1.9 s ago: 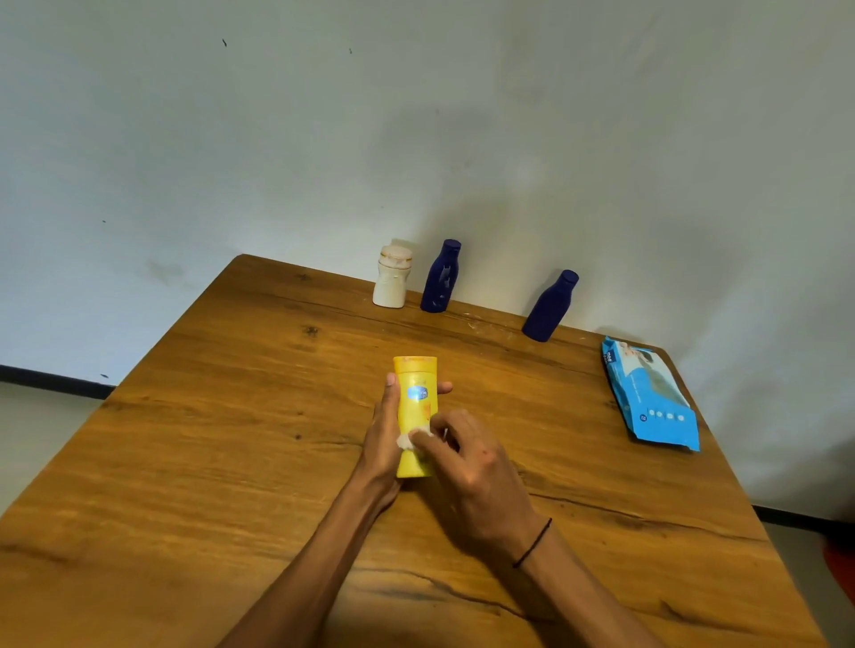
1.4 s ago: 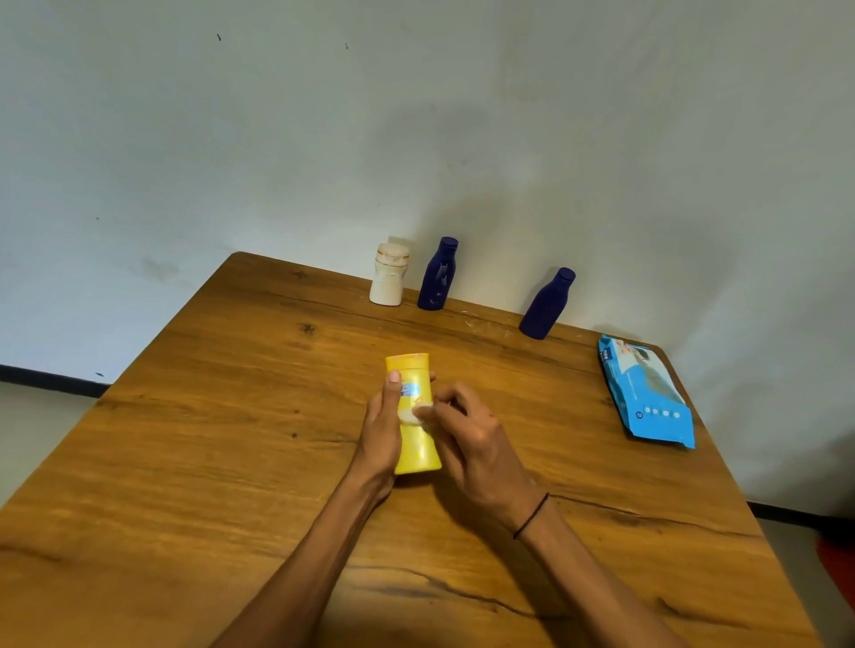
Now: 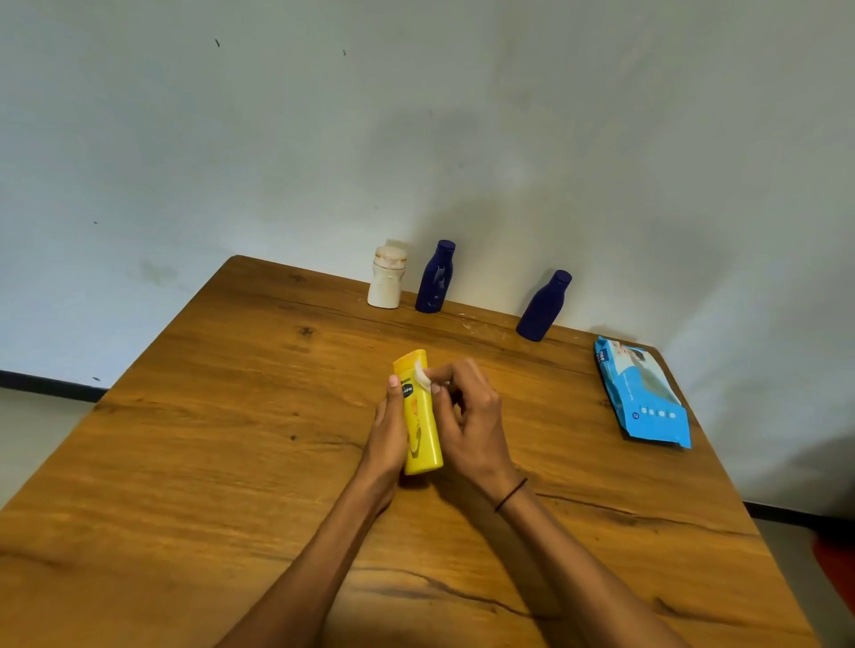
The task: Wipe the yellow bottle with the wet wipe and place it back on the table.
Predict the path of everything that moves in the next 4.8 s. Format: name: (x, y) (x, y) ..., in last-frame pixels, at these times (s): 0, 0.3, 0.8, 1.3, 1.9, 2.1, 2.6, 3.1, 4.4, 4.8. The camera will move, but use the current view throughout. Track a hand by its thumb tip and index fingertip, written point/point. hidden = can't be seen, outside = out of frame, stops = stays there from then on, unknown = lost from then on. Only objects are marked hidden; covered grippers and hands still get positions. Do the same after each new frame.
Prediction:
yellow lotion bottle: (418, 413) (408, 410) (415, 415) (405, 407) (413, 414) (401, 410) (403, 411) (424, 421) (419, 424) (420, 428)
white wet wipe: (422, 377) (406, 390) (400, 406) (404, 418) (412, 417) (409, 443) (410, 420) (415, 370) (411, 392) (405, 383)
left hand: (394, 375)/(420, 379) (391, 370)/(435, 382) (394, 371)/(434, 381) (385, 365)/(425, 373) (389, 378)/(439, 385) (377, 376)/(423, 379) (377, 377)/(423, 378) (403, 383)/(422, 393) (398, 371)/(428, 359) (405, 377)/(436, 382)
right hand: (436, 382)/(428, 379) (423, 397)/(413, 390) (412, 418)/(406, 400) (418, 425)/(413, 413) (420, 448)/(419, 410) (419, 458)/(417, 436) (418, 444)/(417, 414) (428, 386)/(427, 367) (426, 397)/(420, 393) (421, 392)/(418, 389)

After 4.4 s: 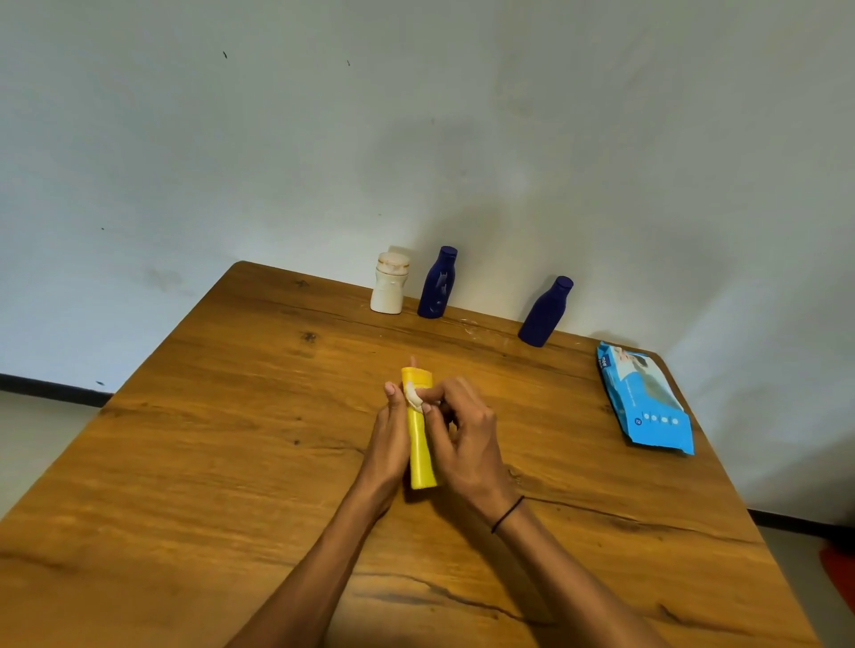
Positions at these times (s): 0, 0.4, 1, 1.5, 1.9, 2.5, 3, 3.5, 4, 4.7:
yellow lotion bottle: (421, 429) (421, 433) (423, 431) (413, 426) (422, 426) (414, 422) (402, 417) (396, 411) (401, 412) (415, 420)
white wet wipe: (413, 397) (407, 387) (416, 397) (410, 462) (424, 382) (433, 452) (422, 423) (416, 439) (432, 432) hidden
left hand: (399, 376)/(430, 364) (406, 382)/(437, 387) (403, 383)/(437, 395) (388, 379)/(409, 385) (411, 382)/(429, 388) (403, 374)/(414, 392) (381, 377)/(389, 406) (373, 379)/(378, 403) (381, 376)/(384, 401) (407, 387)/(367, 359)
right hand: (427, 401)/(421, 398) (422, 397)/(419, 394) (424, 413)/(427, 403) (427, 468)/(420, 457) (438, 383)/(433, 384) (452, 452)/(443, 453) (444, 425)/(434, 426) (426, 460)/(424, 441) (439, 452)/(437, 432) (427, 438)/(426, 443)

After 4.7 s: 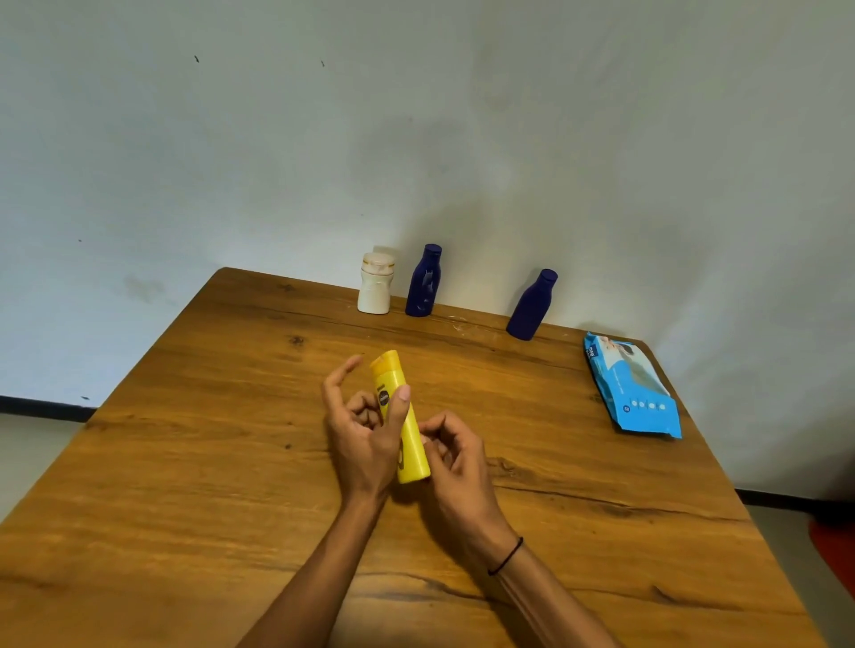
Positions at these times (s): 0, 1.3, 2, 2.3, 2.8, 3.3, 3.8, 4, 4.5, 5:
yellow lotion bottle: (403, 417) (387, 405) (405, 411) (419, 412) (422, 407) (428, 409) (430, 409) (432, 408) (437, 407) (432, 419)
white wet wipe: hidden (421, 418) (421, 415) (432, 387) (426, 372) (455, 359) (441, 360) (446, 361) (459, 361) (437, 364)
left hand: (394, 385)/(354, 359) (367, 377)/(387, 382) (379, 378)/(384, 354) (415, 385)/(424, 373) (429, 390)/(433, 357) (432, 394)/(438, 364) (440, 408)/(441, 368) (439, 410)/(441, 369) (442, 407)/(445, 368) (435, 398)/(440, 369)
right hand: (416, 435)/(416, 440) (433, 426)/(426, 429) (426, 423)/(419, 424) (438, 393)/(431, 392) (439, 384)/(432, 376) (464, 366)/(457, 367) (461, 363)/(450, 358) (463, 363)/(454, 359) (475, 362)/(467, 361) (448, 383)/(445, 369)

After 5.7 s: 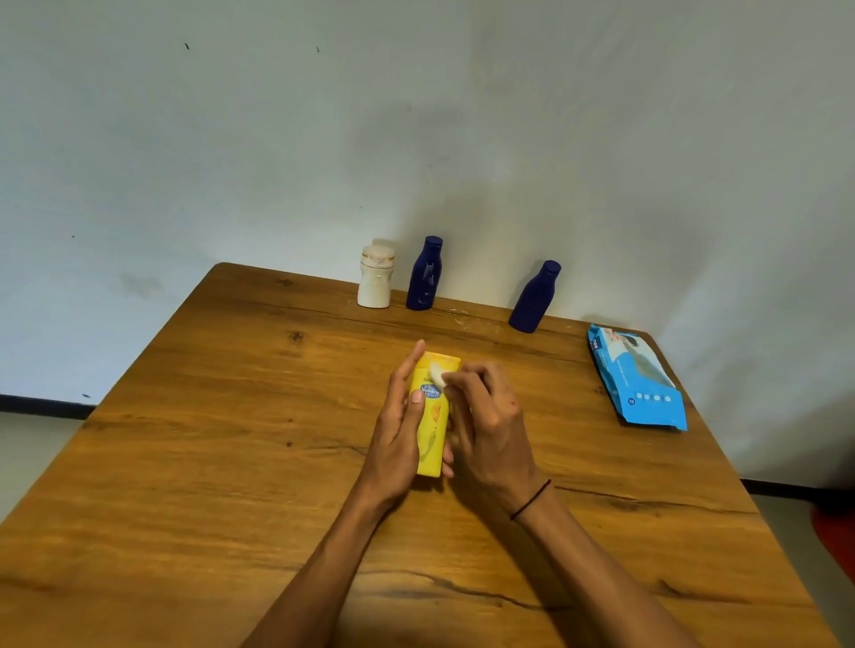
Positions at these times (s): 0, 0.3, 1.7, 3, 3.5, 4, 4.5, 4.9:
yellow lotion bottle: (432, 414) (430, 415) (435, 408) (435, 410) (416, 400) (434, 405) (441, 401) (446, 418)
white wet wipe: (437, 375) (451, 368) (431, 378) (435, 365) (429, 447) (444, 372) (425, 455) (452, 372)
left hand: (423, 388)/(415, 344) (465, 434)/(423, 347) (422, 390)/(437, 370) (428, 386)/(447, 405) (414, 381)/(433, 378) (432, 389)/(445, 389) (420, 385)/(466, 392) (434, 392)/(466, 409)
right hand: (450, 389)/(451, 375) (463, 379)/(462, 368) (446, 394)/(446, 380) (446, 376)/(444, 368) (432, 459)/(435, 446) (457, 376)/(452, 374) (435, 472)/(432, 460) (457, 396)/(462, 375)

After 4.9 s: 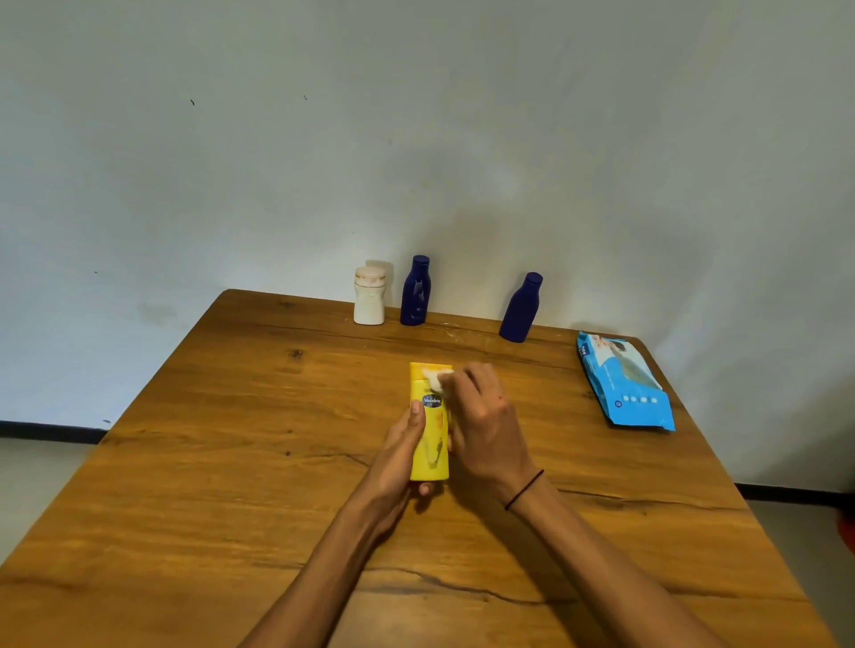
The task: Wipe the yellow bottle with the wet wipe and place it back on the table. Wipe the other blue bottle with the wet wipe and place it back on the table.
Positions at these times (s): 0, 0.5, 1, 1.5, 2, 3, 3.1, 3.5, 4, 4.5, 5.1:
yellow lotion bottle: (430, 422) (410, 385) (426, 346) (445, 315) (472, 296) stops
white wet wipe: (434, 379) (439, 402) (459, 399) (470, 372) (489, 353) (490, 349) (490, 350) (488, 350) (487, 350) (486, 355) (461, 384)
dark blue bottle: (415, 293) (415, 293) (415, 293) (415, 293) (415, 293) (415, 293) (415, 293) (415, 293) (417, 299) (431, 354) (413, 419)
left hand: (417, 398)/(451, 414) (398, 373)/(416, 373) (428, 351)/(416, 334) (448, 316)/(434, 301) (470, 301)/(463, 282) (457, 322)/(445, 294) (451, 322)/(439, 295) (425, 258)/(424, 240) (424, 271)/(424, 256) (427, 302)/(430, 305) (412, 354)/(422, 374)
right hand: (441, 402)/(444, 382) (445, 402)/(440, 402) (467, 393)/(463, 391) (477, 375)/(473, 371) (497, 351)/(496, 347) (496, 348)/(496, 346) (496, 349)/(496, 347) (495, 351)/(494, 347) (494, 351)/(493, 347) (493, 355)/(492, 351) (469, 380)/(467, 381)

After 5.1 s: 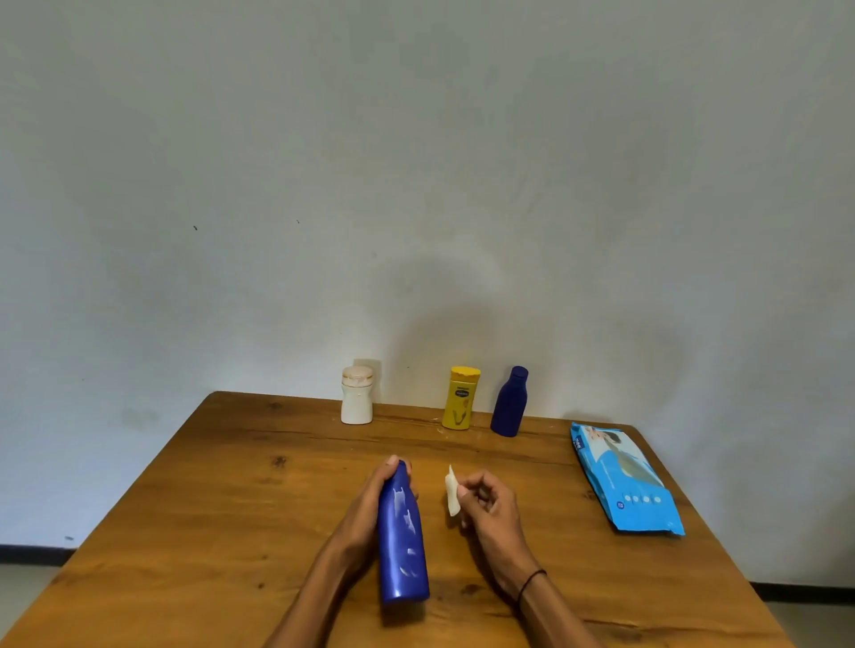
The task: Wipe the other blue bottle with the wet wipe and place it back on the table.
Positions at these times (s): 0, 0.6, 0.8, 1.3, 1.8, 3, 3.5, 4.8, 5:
white wet wipe: (452, 492) (407, 477) (401, 501) (401, 507) (418, 539) (410, 598) (412, 600) (409, 593) (401, 562)
dark blue bottle: (402, 534) (414, 552) (407, 562) (412, 581) (431, 597) (418, 575) (408, 557) (392, 548) (402, 555)
left hand: (398, 463)/(410, 481) (398, 477)/(421, 484) (400, 485)/(422, 498) (413, 496)/(436, 502) (424, 500)/(445, 513) (405, 489)/(425, 499) (399, 479)/(417, 493) (368, 472)/(393, 486) (380, 476)/(406, 490)
right hand: (460, 487)/(458, 488) (420, 485)/(412, 479) (414, 514)/(406, 508) (411, 521)/(407, 508) (427, 568)/(417, 533) (419, 620)/(406, 585) (422, 619)/(409, 591) (423, 599)/(409, 575) (414, 580)/(402, 553)

